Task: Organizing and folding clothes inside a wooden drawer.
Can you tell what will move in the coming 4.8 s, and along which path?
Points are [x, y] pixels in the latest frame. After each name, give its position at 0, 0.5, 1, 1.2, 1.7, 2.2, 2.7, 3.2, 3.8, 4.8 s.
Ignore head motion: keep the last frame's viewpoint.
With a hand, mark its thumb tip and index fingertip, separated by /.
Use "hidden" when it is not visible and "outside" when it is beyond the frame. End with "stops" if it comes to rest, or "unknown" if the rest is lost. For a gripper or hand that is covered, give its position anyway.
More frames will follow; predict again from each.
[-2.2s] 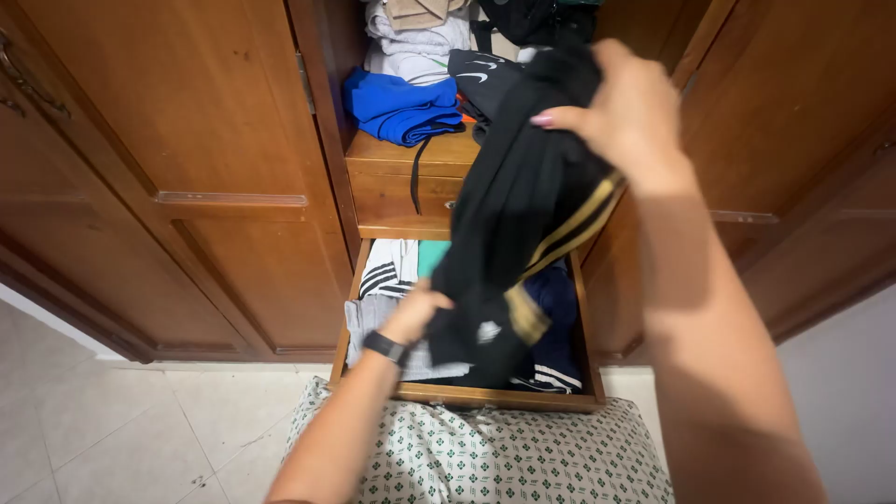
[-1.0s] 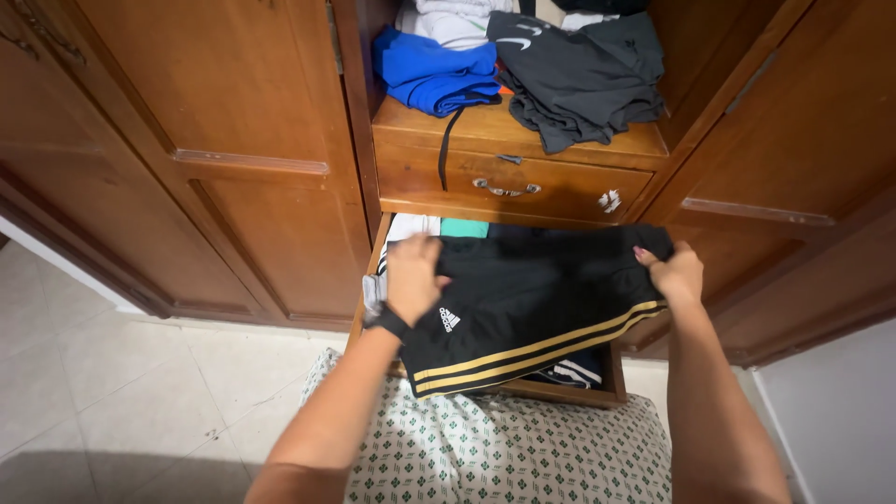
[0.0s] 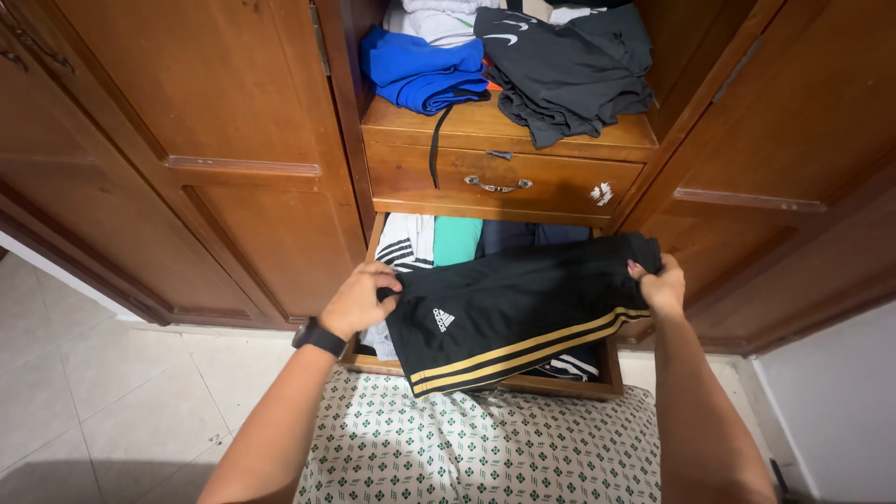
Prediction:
black shorts with gold stripes: [518, 308] [521, 310] [499, 307] [500, 305] [490, 297] [497, 300] [499, 299] [499, 299] [499, 299] [514, 296]
left hand: [391, 297]/[397, 288] [403, 301]/[403, 284] [379, 284]/[367, 263] [382, 288]/[358, 277] [361, 262]/[357, 243] [390, 278]/[386, 266] [401, 287]/[383, 283] [412, 292]/[373, 272] [392, 285]/[385, 276] [435, 288]/[427, 257]
right hand: [629, 263]/[644, 261] [631, 259]/[650, 257] [601, 268]/[618, 272] [602, 267]/[623, 275] [590, 269]/[604, 269] [587, 275]/[587, 274] [584, 276]/[588, 276] stops

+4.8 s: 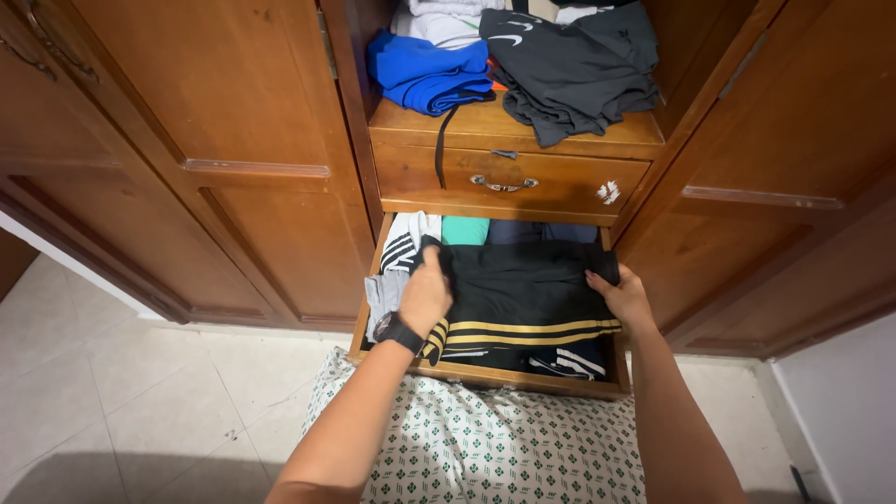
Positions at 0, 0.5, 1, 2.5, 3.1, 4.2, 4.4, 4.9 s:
black shorts with gold stripes: [521, 294] [522, 295] [520, 294] [531, 290] [518, 293] [520, 296] [523, 292] [503, 284]
left hand: [442, 285]/[434, 254] [443, 284]/[436, 252] [444, 280]/[420, 258] [468, 292]/[462, 273] [455, 277]/[456, 261] [485, 289]/[470, 280] [489, 284]/[471, 272] [483, 276]/[488, 277]
right hand: [587, 275]/[590, 273] [586, 276]/[588, 274] [587, 275]/[590, 273] [582, 281]/[586, 273] [556, 293]/[559, 285] [566, 289]/[572, 284] [564, 287]/[553, 283] [516, 270]/[512, 248]

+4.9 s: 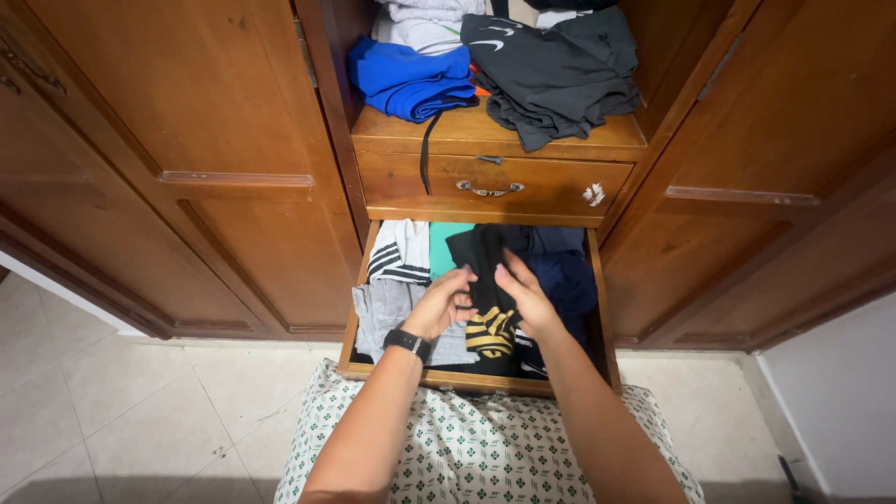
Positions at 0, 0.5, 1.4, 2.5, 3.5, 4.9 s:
black shorts with gold stripes: [486, 287] [454, 272] [505, 262] [519, 272] [497, 296] [506, 365]
left hand: [465, 279]/[471, 280] [450, 266]/[455, 258] [504, 280]/[484, 235] [518, 284]/[522, 251] [488, 271]/[500, 254] [397, 110]/[369, 72]
right hand: [497, 272]/[494, 250] [474, 289]/[493, 261] [487, 326]/[538, 290] [481, 344]/[509, 296] [480, 311]/[503, 267] [480, 306]/[502, 266]

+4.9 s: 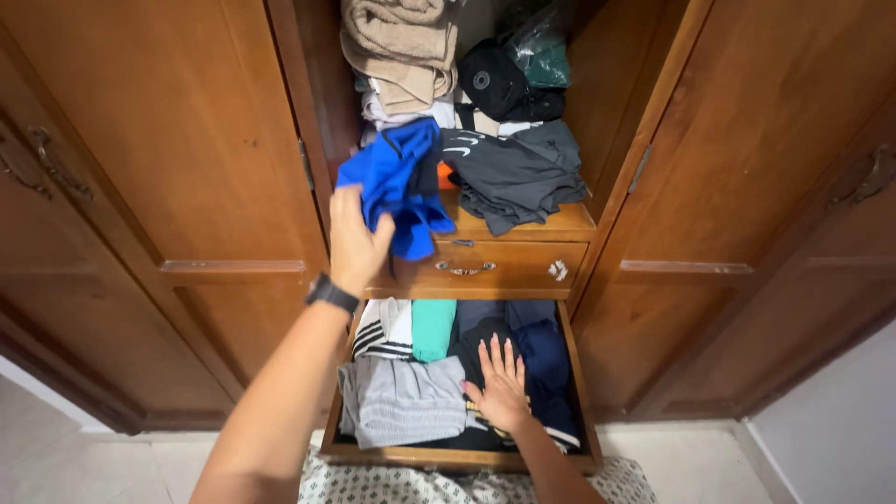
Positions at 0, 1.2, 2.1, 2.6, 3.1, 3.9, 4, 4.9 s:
blue shorts: [398, 185] [443, 345] [435, 376] [430, 357] [437, 389] [430, 412] [426, 419] [423, 402]
left hand: [384, 213]/[361, 185] [424, 350]/[421, 348] [468, 401]/[435, 363] [328, 345]/[332, 335] [426, 376]/[390, 331] [444, 366]/[445, 351] [464, 369]/[464, 351] [427, 317]/[437, 317]
right hand: [463, 385]/[482, 344] [475, 374]/[469, 359] [463, 367]/[477, 344] [523, 330]/[536, 326] [504, 349]/[514, 329] [492, 363]/[489, 334] [479, 367]/[473, 342] [468, 343]/[471, 331]

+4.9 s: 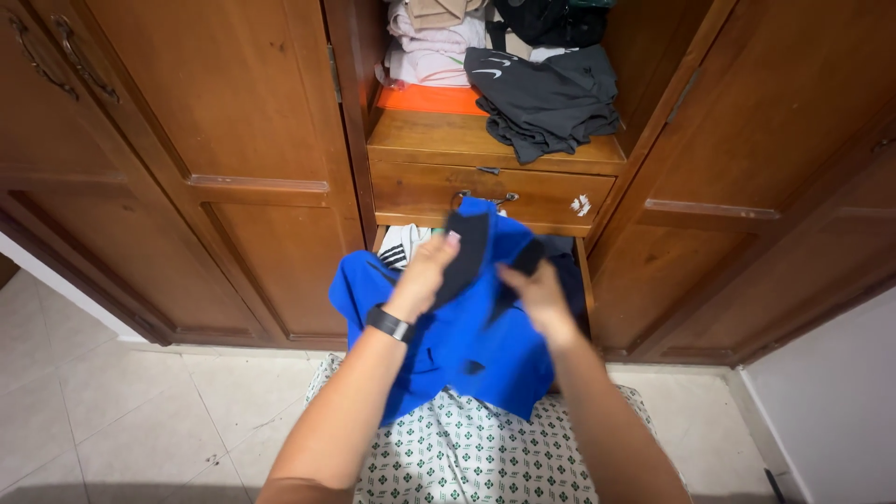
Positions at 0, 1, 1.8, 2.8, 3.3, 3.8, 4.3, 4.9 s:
blue shorts: [451, 319] [472, 252] [463, 277] [480, 277] [490, 305] [493, 323] stops
left hand: [456, 239]/[466, 240] [458, 210]/[419, 155] [460, 173]/[460, 155] [357, 240]/[367, 231] [390, 262]/[395, 237] [389, 279]/[398, 271] [386, 300]/[398, 288] [394, 305]/[388, 272]
right hand: [498, 265]/[501, 254] [536, 172]/[549, 158] [533, 182]/[568, 95] [618, 186]/[627, 201] [598, 264]/[600, 249] [602, 281]/[601, 265] [604, 283]/[602, 277] [616, 296]/[605, 289]

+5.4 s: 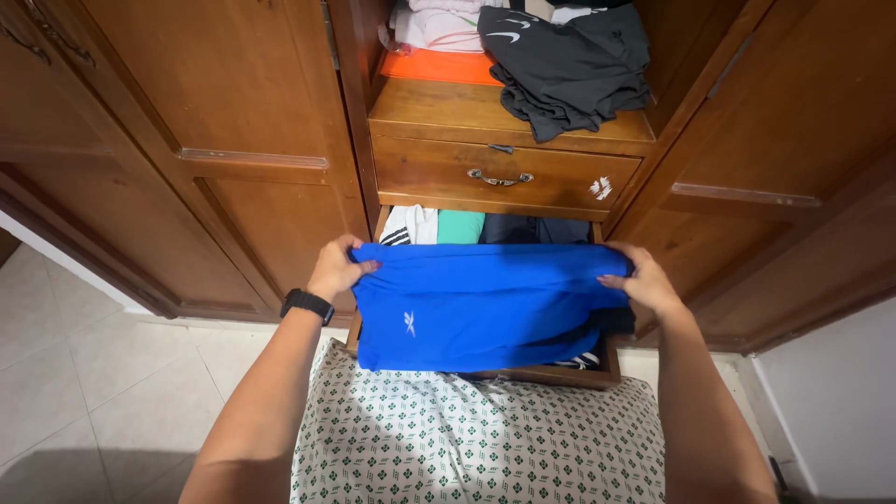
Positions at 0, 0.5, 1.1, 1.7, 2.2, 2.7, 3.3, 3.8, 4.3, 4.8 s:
blue shorts: [490, 305] [487, 304] [491, 305] [491, 304] [512, 305] [524, 307] [521, 301] [506, 298] stops
left hand: [379, 269]/[366, 258] [382, 275]/[373, 254] [387, 282]/[376, 260] [381, 282]/[375, 258] [416, 256]/[398, 235] [464, 252]/[447, 246] [452, 274]/[432, 258] [449, 244]/[433, 223] [449, 269]/[475, 264] [438, 270]/[463, 263]
right hand: [596, 284]/[602, 248] [510, 286]/[501, 245] [373, 355]/[396, 279] [381, 353]/[378, 302] [423, 315]/[424, 301] [440, 336]/[441, 299] [441, 331]/[445, 307] [449, 311]/[445, 306] [422, 331]/[447, 294] [460, 330]/[459, 297]

